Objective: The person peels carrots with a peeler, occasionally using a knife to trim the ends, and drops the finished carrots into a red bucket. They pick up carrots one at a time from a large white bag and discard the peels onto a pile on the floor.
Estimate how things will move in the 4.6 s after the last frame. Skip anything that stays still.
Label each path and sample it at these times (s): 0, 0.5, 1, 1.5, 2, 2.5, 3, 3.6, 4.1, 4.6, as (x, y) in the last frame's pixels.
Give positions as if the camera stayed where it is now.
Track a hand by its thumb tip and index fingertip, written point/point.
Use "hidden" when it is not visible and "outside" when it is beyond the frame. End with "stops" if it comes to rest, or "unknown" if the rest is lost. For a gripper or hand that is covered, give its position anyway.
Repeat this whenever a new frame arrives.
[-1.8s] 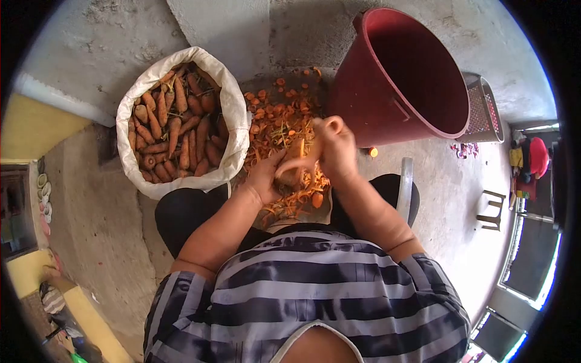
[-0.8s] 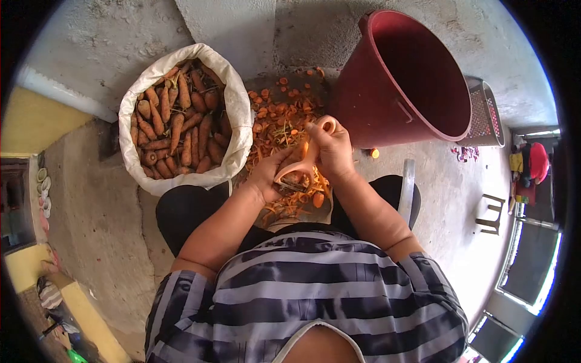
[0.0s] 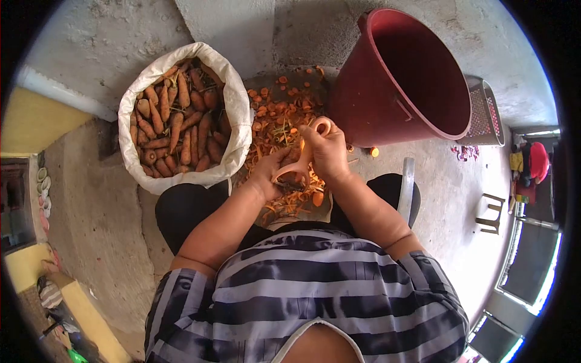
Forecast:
peach Y-shaped peeler: (302, 162) (346, 122) (310, 146) (314, 159) (342, 128) (337, 128) (315, 148) (310, 168) (349, 120) (342, 121)
thick carrot: (290, 166) (295, 169) (293, 172) (293, 167) (289, 166) (300, 178) (295, 174) (298, 173) (296, 171) (300, 180)
left hand: (284, 147)/(300, 149) (289, 151)/(305, 158) (285, 150)/(300, 155) (285, 148)/(303, 154) (285, 148)/(299, 153) (295, 155)/(310, 163) (290, 151)/(307, 156) (295, 149)/(310, 154) (293, 151)/(309, 159) (298, 154)/(312, 165)
right hand: (305, 125)/(312, 130) (351, 97)/(355, 99) (307, 112)/(313, 116) (320, 120)/(325, 126) (355, 105)/(358, 111) (340, 104)/(345, 108) (318, 113)/(321, 120) (311, 131)/(314, 138) (358, 97)/(360, 102) (354, 96)/(357, 101)

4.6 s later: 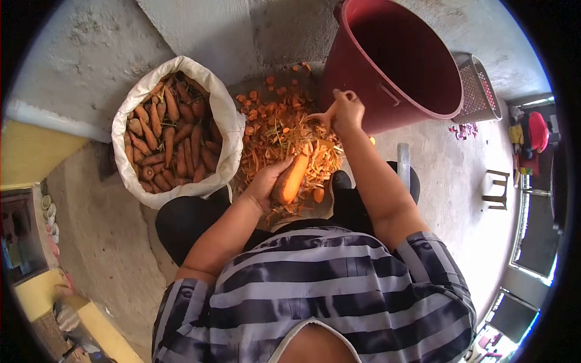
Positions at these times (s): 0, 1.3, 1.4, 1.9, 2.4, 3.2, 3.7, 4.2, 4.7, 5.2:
peach Y-shaped peeler: (328, 115) (326, 121) (325, 126) (298, 165) (316, 134) (299, 162) (304, 160) (315, 134) (324, 123) (318, 123)
thick carrot: (290, 180) (288, 174) (286, 173) (288, 170) (284, 172) (287, 175) (286, 169) (284, 174) (286, 174) (290, 178)
left hand: (284, 154)/(300, 163) (284, 153)/(301, 162) (281, 153)/(300, 161) (282, 152)/(298, 157) (278, 151)/(293, 156) (282, 154)/(297, 156) (278, 151)/(292, 155) (277, 156)/(292, 159) (279, 153)/(294, 159) (286, 158)/(299, 163)
right hand: (336, 88)/(340, 93) (336, 94)/(338, 101) (332, 96)/(335, 103) (292, 124)/(299, 131) (323, 99)/(327, 108) (294, 125)/(302, 131) (301, 121)/(308, 127) (320, 102)/(324, 108) (328, 98)/(332, 103) (319, 97)/(324, 102)

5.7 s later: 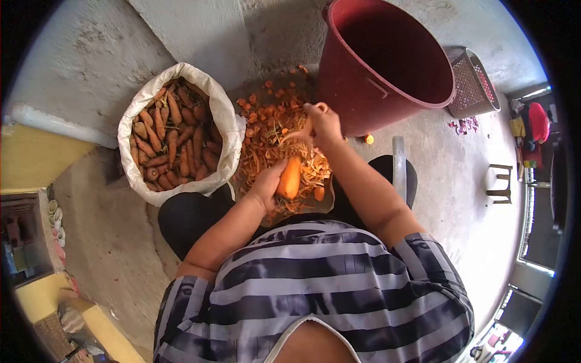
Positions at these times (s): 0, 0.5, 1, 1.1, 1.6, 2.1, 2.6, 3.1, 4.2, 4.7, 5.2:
peach Y-shaped peeler: (306, 133) (306, 186) (304, 171) (308, 167) (298, 153) (286, 160) hidden hidden hidden (267, 152) (278, 123)
thick carrot: (290, 178) (289, 184) (316, 183) (322, 177) (314, 162) (298, 166) (281, 167) (283, 166) (284, 161) stops
large knife with black handle: (399, 171) (399, 171) (399, 181) (400, 177) (309, 133) (295, 139) (276, 147) (274, 147) (282, 136) (282, 134) (306, 158)
left hand: (284, 159)/(296, 163) (283, 166)/(302, 167) (327, 197)/(322, 186) (333, 195)/(326, 184) (316, 169)/(313, 155) (298, 171)/(294, 151) (274, 144)/(290, 149) (276, 145)/(292, 150) (289, 176)/(286, 163) (290, 169)/(279, 161) (292, 175)/(284, 172)
right hand: (308, 106)/(311, 110) (311, 201)/(308, 191) (400, 208)/(417, 200) (403, 203)/(415, 197) (318, 156)/(328, 160) (304, 151)/(311, 167) (289, 187)/(306, 151) (286, 184)/(304, 151) (291, 166)/(304, 154) (288, 156)/(303, 152) (301, 141)/(303, 157)

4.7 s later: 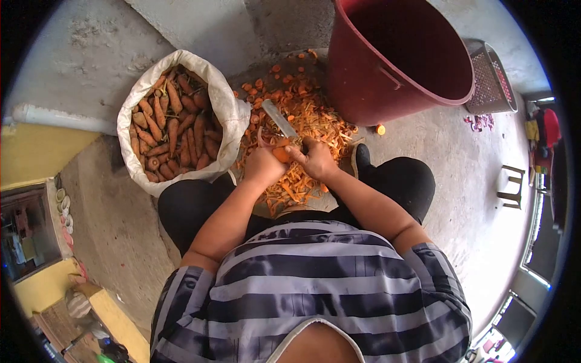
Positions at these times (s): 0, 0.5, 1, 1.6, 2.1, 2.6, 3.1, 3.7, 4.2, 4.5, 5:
peach Y-shaped peeler: (264, 145) (274, 117) (290, 72) (178, 130) (196, 120) (181, 113) (293, 155) (305, 175) (323, 153) (308, 150) (279, 157)
thick carrot: (281, 153) (286, 155) (316, 69) hidden hidden hidden hidden hidden hidden hidden hidden
large knife with black handle: (283, 124) (309, 151) (311, 133) (308, 130) (300, 115) (411, 173) (415, 178) stops
slender tapered carrot: hidden hidden hidden hidden hidden (193, 131) (282, 185) (287, 184) (272, 161) (273, 164) (267, 172)
left hand: (289, 164)/(277, 155) (291, 171)/(284, 167) (336, 93)/(323, 92) (189, 129)/(182, 128) (206, 131)/(201, 120) (171, 121)/(189, 111) (280, 151)/(304, 152) (284, 152)/(304, 159) (268, 143)/(280, 148) (270, 147)/(285, 152) (269, 147)/(289, 152)
right hand: (286, 151)/(304, 145) (302, 134)/(305, 150) (308, 135)/(312, 143) (300, 139)/(304, 147) (302, 144)/(318, 122) (397, 203)/(423, 184) (296, 173)/(291, 180) (304, 168)/(299, 160) (318, 162)/(322, 146) (314, 135)/(319, 129) (280, 132)/(286, 134)

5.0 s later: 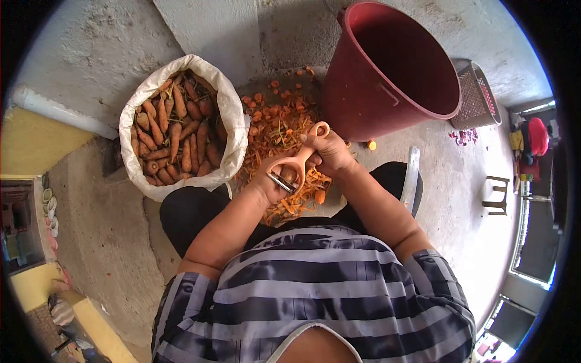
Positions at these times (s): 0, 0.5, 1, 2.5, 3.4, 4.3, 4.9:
peach Y-shaped peeler: (300, 158) (305, 157) (305, 156) (333, 122) (312, 151) (338, 123) (339, 119)
right hand: (303, 136)/(307, 138) (310, 134)/(314, 137) (307, 133)/(311, 136) (339, 104)/(344, 108) (314, 125)/(319, 127) (344, 103)/(350, 108) (339, 99)/(342, 103)

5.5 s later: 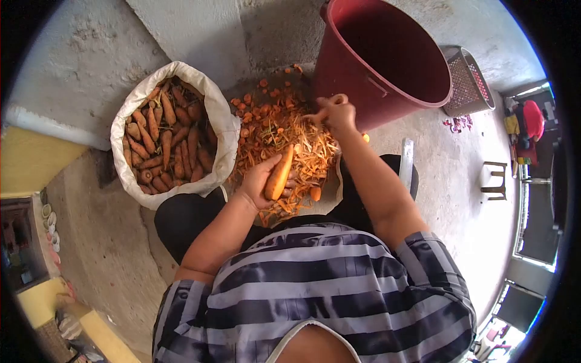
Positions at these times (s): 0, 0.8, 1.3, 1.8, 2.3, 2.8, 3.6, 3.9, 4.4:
peach Y-shaped peeler: (320, 116) (310, 125) (326, 109) (327, 109) (328, 115) (316, 121) (321, 120) (292, 154) (303, 140)
right hand: (321, 98)/(328, 104) (315, 98)/(318, 105) (336, 87)/(340, 93) (331, 86)/(335, 96) (330, 92)/(335, 101) (319, 96)/(322, 105) (322, 98)/(327, 105) (291, 119)/(299, 126) (307, 104)/(309, 112)

